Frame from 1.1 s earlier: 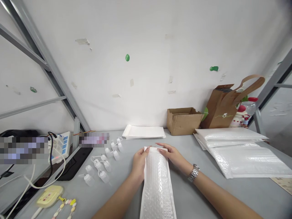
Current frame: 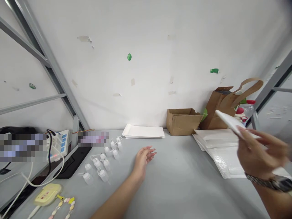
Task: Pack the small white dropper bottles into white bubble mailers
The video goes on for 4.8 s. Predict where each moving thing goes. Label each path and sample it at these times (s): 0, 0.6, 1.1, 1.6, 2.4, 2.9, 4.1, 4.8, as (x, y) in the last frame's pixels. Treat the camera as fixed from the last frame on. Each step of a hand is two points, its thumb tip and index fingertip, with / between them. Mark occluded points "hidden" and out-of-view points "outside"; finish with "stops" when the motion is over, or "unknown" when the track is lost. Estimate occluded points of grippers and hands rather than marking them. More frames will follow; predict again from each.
white bubble mailer: (234, 126) (231, 131) (208, 135) stops
white bubble mailer: (144, 130) (144, 130) (144, 130) (144, 130) (144, 130) (142, 132) (144, 134) (148, 162)
left hand: (149, 149)/(152, 147) (150, 149)/(152, 148) (150, 149)/(152, 148) (150, 149)/(152, 148) (151, 149)/(152, 148) (148, 148)/(149, 146) (141, 142)/(143, 141) (146, 143)/(148, 145)
right hand: (232, 139)/(230, 127) (204, 139)/(203, 136) (206, 141)/(202, 137) (204, 141)/(201, 135) (201, 140)/(201, 133) (155, 138)/(155, 132) (162, 135)/(160, 133) (151, 188)/(157, 193)

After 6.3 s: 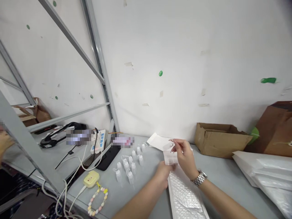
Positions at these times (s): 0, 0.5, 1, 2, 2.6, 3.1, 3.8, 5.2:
white bubble mailer: (185, 193) (184, 196) (185, 200) (185, 199) (184, 200) (184, 200) (188, 200) (186, 201)
small white dropper bottle: (173, 149) (197, 161) (194, 164) hidden hidden hidden hidden hidden
small white dropper bottle: (141, 160) (141, 160) (141, 160) (141, 160) (141, 160) (157, 152) (188, 159) hidden
left hand: (180, 164)/(177, 162) (191, 173)/(186, 170) (190, 171)/(187, 171) (181, 160)/(182, 169) unknown
right hand: (176, 142)/(174, 143) (204, 152)/(204, 156) (198, 154)/(199, 159) (189, 159)/(192, 169) (140, 157)/(139, 152) (162, 145)/(159, 145) (191, 151)/(190, 150) (185, 154)/(184, 161)

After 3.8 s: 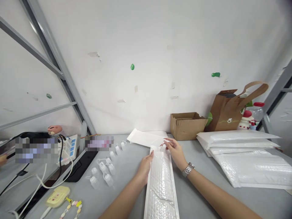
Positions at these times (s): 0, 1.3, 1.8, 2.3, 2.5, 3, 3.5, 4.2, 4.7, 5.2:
small white dropper bottle: (123, 146) (123, 146) (123, 146) (127, 147) (147, 139) (164, 148) (162, 154) hidden hidden hidden
right hand: (165, 141)/(164, 140) (159, 144)/(159, 150) (122, 146)/(119, 137) (131, 137)/(128, 139) (150, 132)/(149, 128) (166, 142)/(166, 139) (160, 149)/(164, 152) (157, 156)/(165, 163) (163, 151)/(167, 156) (165, 149)/(162, 149)

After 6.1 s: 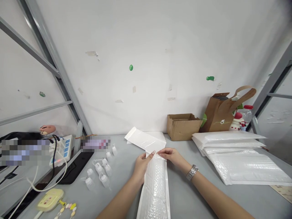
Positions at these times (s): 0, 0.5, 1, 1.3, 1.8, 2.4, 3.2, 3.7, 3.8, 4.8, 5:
white bubble mailer: (155, 187) (157, 184) (238, 135) (228, 132) stops
white bubble mailer: (145, 139) (145, 139) (145, 139) (145, 139) (145, 142) (155, 165) (168, 192) (166, 190) (167, 190) (157, 171) (157, 171)
left hand: (155, 152)/(153, 155) (153, 150)/(154, 155) (147, 151)/(151, 153) (147, 152)/(151, 153) (146, 150)/(150, 151) (150, 155)/(150, 150) (157, 174)/(157, 163) stops
right hand: (159, 154)/(158, 154) (162, 151)/(167, 159) (238, 148)/(238, 141) (213, 140)/(205, 135) (166, 155)/(161, 151) (151, 178)/(153, 182) (155, 161)/(159, 168) stops

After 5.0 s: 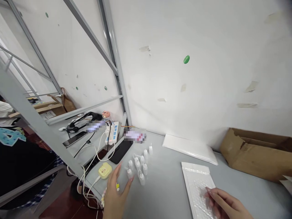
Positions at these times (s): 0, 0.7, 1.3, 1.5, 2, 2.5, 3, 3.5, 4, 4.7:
white bubble mailer: (199, 190) (199, 190) (199, 190) (199, 190) (199, 190) (199, 190) (199, 190) (211, 210) (202, 210) (198, 204)
small white dropper bottle: (130, 174) (124, 180) (132, 178) (130, 179) (125, 181) (189, 205) (181, 160) (180, 167) (188, 175) (181, 165)
small white dropper bottle: (131, 165) (131, 165) (137, 170) (136, 171) (131, 173) (201, 206) (221, 178) (207, 171) (208, 176) (213, 173)
left hand: (129, 176)/(121, 164) (129, 179)/(125, 171) (136, 176)/(134, 171) (134, 178)/(132, 173) (130, 180)/(128, 176) outside/(200, 215) (190, 162)/(187, 164) (192, 179)/(181, 167) (193, 178)/(188, 181) (195, 167)/(190, 170)

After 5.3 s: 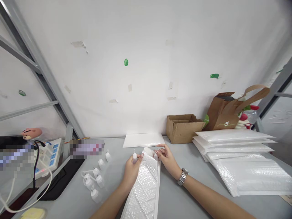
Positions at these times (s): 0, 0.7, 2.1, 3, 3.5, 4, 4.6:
white bubble mailer: (145, 186) (144, 185) (147, 184) (145, 195) (146, 194) (146, 194) (150, 191)
small white dropper bottle: (135, 158) (134, 159) (157, 154) hidden hidden hidden hidden
small white dropper bottle: (96, 196) (96, 196) (96, 196) (96, 196) (96, 195) (130, 160) (161, 156)
right hand: (156, 150)/(156, 148) (153, 153)/(157, 163) (158, 147)/(159, 149) (146, 155)/(143, 153) (90, 193)/(92, 188) (136, 156)/(134, 155) (164, 151)/(163, 154)

